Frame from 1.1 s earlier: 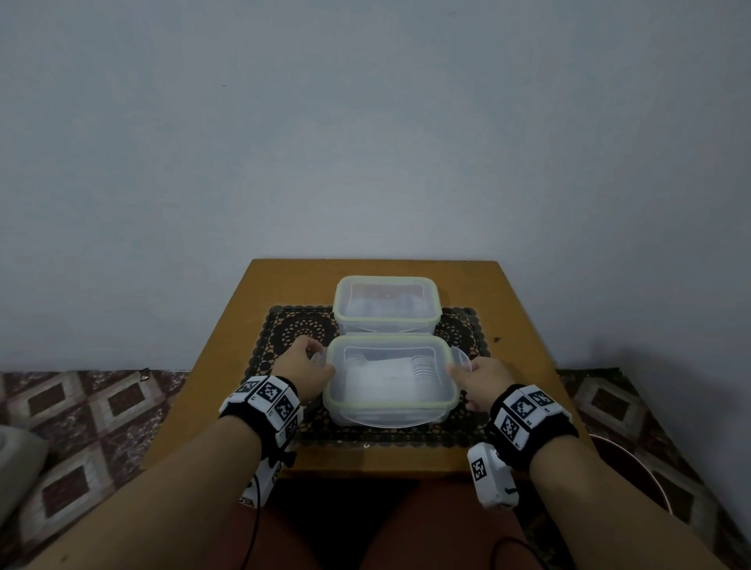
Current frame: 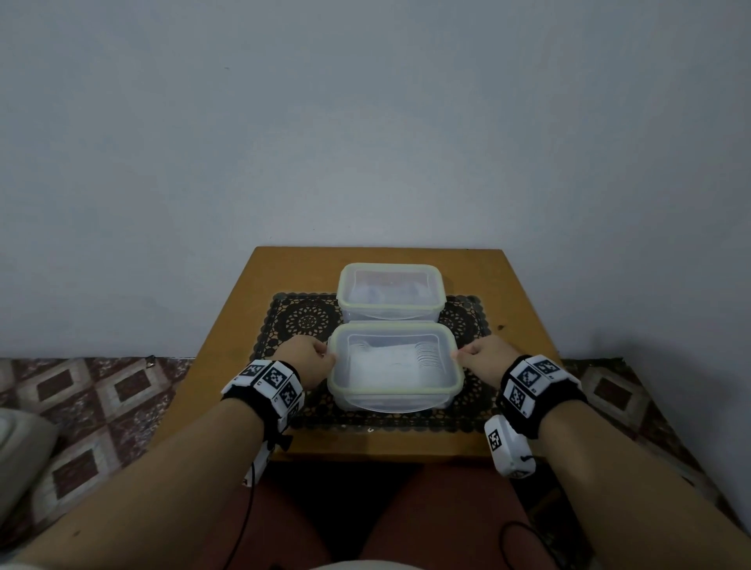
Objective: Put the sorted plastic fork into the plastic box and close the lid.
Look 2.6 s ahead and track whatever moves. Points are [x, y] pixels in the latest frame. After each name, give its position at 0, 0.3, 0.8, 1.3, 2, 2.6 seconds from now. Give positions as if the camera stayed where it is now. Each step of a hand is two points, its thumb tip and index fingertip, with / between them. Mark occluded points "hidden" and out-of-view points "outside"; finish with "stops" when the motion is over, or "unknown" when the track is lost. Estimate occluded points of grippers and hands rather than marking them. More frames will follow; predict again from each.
left hand: [333, 350]/[329, 356] [331, 352]/[330, 364] [332, 352]/[332, 332] [344, 356]/[350, 317] [348, 360]/[366, 319] [353, 357]/[362, 318]
right hand: [452, 349]/[456, 362] [450, 349]/[448, 328] [406, 403]/[437, 332] [406, 410]/[447, 325] [406, 404]/[446, 327] [404, 402]/[446, 325]

